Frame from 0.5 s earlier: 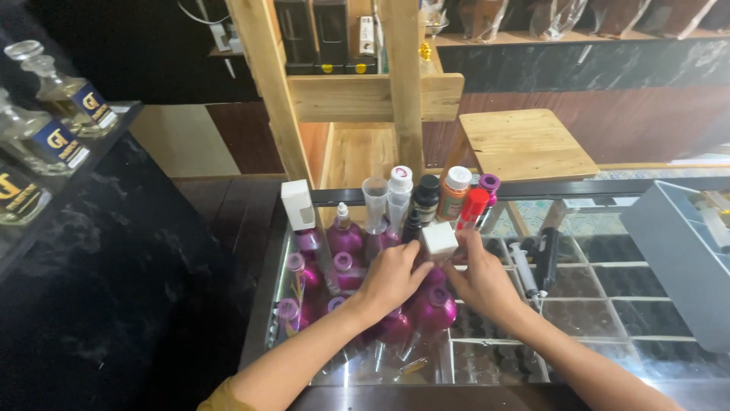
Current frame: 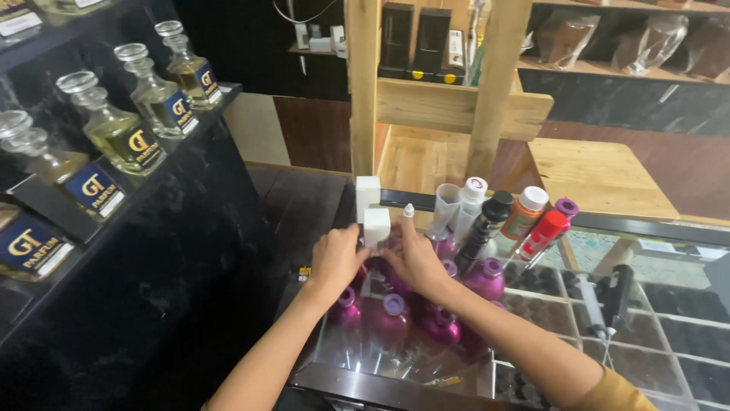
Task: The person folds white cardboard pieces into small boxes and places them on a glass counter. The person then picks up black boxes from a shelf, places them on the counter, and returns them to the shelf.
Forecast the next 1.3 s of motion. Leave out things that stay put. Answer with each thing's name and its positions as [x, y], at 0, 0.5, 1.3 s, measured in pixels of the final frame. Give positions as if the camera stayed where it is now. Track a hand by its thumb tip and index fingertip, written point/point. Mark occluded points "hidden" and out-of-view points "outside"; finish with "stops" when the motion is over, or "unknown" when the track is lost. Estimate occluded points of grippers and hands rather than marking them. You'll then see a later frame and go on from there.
left hand: [369, 253]/[359, 242] [359, 248]/[350, 243] [474, 298]/[452, 295]
right hand: [384, 253]/[392, 226] [376, 250]/[387, 224] [495, 288]/[489, 280]

